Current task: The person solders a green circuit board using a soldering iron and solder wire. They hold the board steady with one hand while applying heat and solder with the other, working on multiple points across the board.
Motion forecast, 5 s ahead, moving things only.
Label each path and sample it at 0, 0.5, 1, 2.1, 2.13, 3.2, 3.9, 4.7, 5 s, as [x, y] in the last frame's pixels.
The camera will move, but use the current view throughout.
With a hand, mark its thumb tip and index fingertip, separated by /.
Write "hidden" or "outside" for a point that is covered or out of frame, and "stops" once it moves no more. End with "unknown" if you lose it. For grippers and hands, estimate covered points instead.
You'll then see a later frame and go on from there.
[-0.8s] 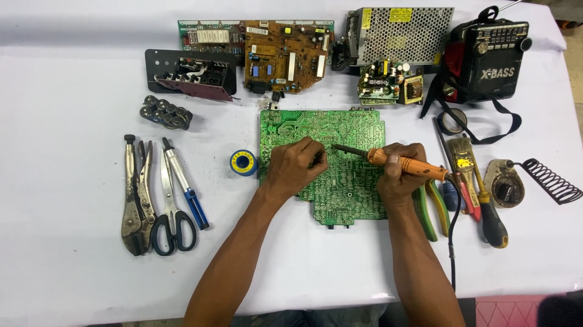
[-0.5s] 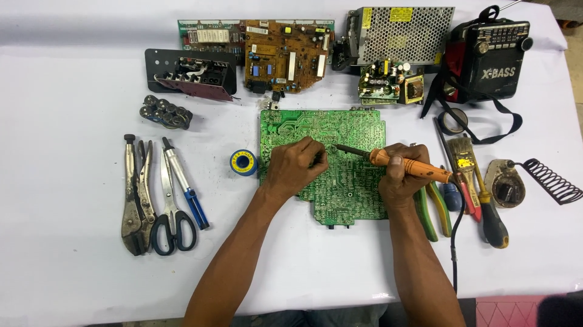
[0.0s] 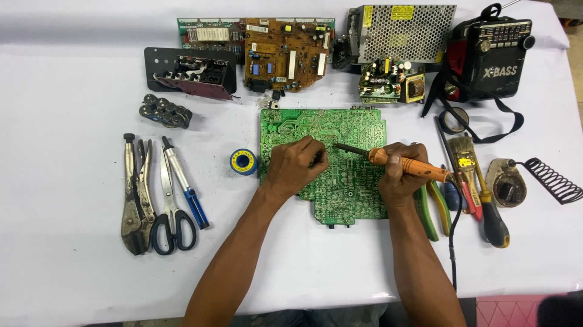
orange soldering iron: [394, 161] [392, 162] [412, 154] [384, 159] [385, 158] [345, 147] [374, 133] [342, 143] [345, 139]
left hand: [323, 153]/[319, 154] [324, 153]/[320, 154] [323, 147]/[319, 149] [321, 144]/[317, 145] [322, 145]/[318, 145] [325, 147]/[327, 143] [321, 141]/[322, 140] stops
right hand: [395, 153]/[395, 157] [388, 155]/[388, 158] [417, 149]/[410, 145] [386, 152]/[383, 150] [384, 152]/[384, 145] [338, 150]/[331, 150] [359, 135]/[364, 127] [331, 147]/[329, 143] [332, 146]/[332, 142]

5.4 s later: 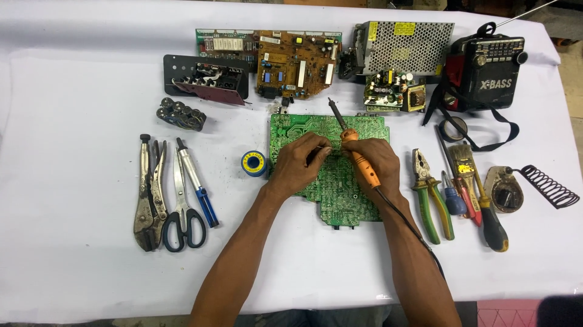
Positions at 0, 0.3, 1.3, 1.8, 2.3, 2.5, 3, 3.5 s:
orange soldering iron: [354, 145] [379, 138] [379, 163] [375, 174] stops
thin piece of solder wire: [332, 149] [324, 145] stops
left hand: [328, 146]/[330, 146] [325, 144]/[325, 145] [316, 149]/[312, 151] stops
right hand: [345, 150]/[343, 147] [369, 140]/[371, 131] [375, 162]/[380, 156] [371, 173]/[376, 169] [374, 173]/[377, 170] [376, 172]/[377, 170] [373, 174]/[374, 170] [370, 174]/[373, 170]

